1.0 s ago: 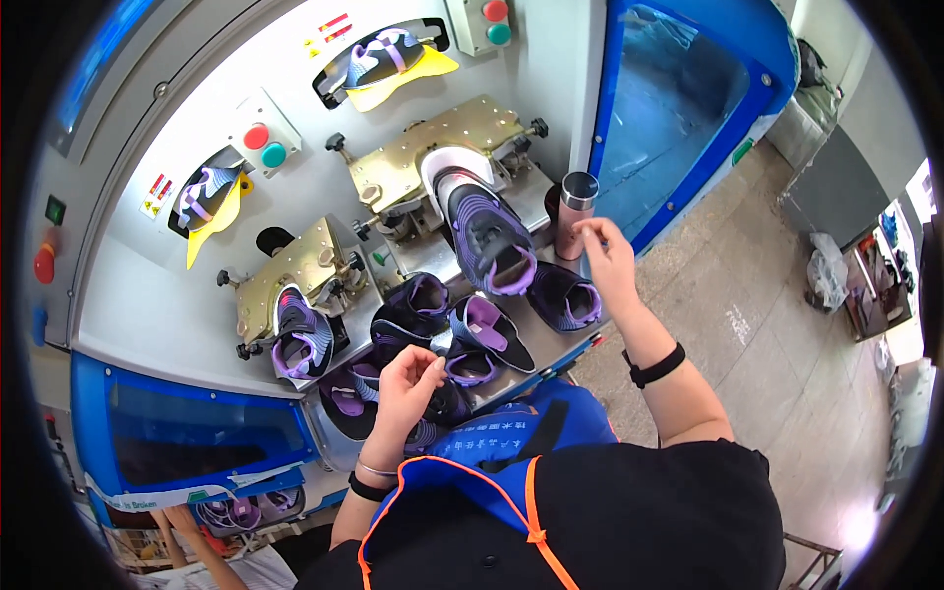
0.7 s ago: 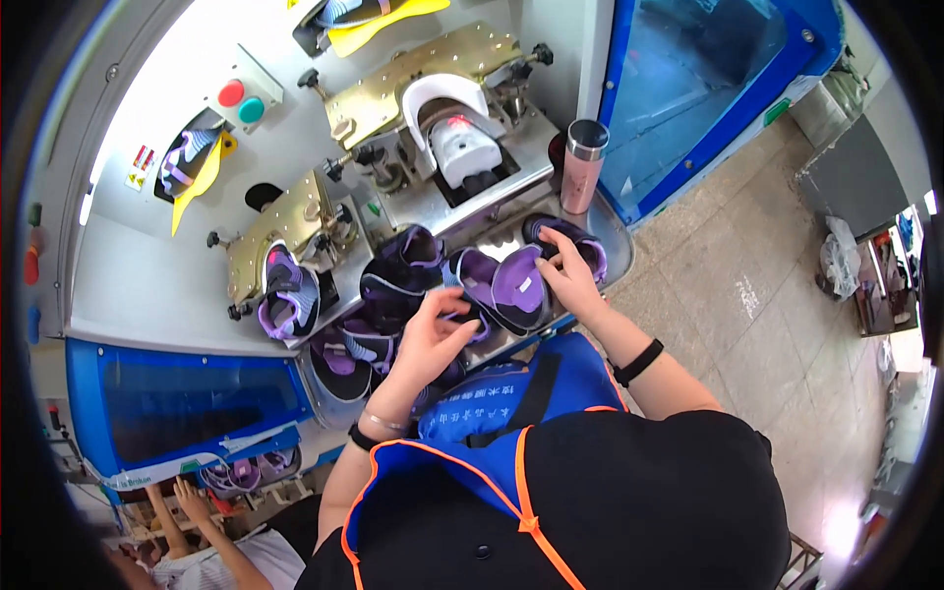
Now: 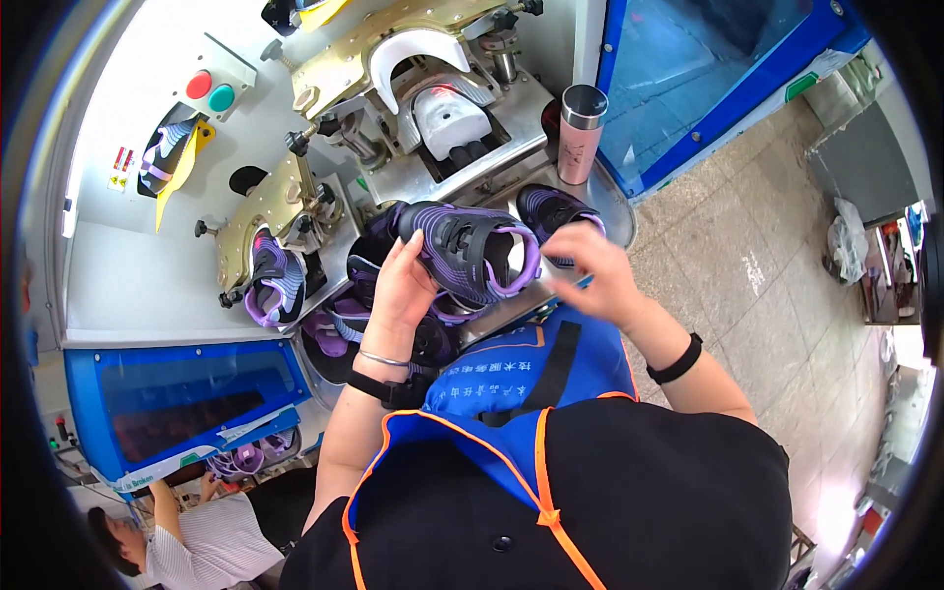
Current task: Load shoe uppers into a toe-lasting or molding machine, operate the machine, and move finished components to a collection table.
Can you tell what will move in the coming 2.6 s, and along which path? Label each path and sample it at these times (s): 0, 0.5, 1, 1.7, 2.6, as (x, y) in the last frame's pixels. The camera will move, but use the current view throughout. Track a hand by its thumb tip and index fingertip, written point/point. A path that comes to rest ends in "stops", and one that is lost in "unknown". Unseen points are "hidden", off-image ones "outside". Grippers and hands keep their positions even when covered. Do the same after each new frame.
black and purple shoe upper: (466, 254) (482, 231) (313, 404) (314, 375) (314, 375)
black and purple shoe upper: outside outside outside outside (434, 128)
left hand: (421, 232)/(433, 219) (473, 300)/(457, 252) (331, 430)/(306, 426) (331, 383)/(324, 377) (434, 164)/(466, 155)
right hand: (553, 273)/(553, 246) (521, 321)/(516, 297) (430, 380)/(408, 383) outside (438, 153)/(428, 111)

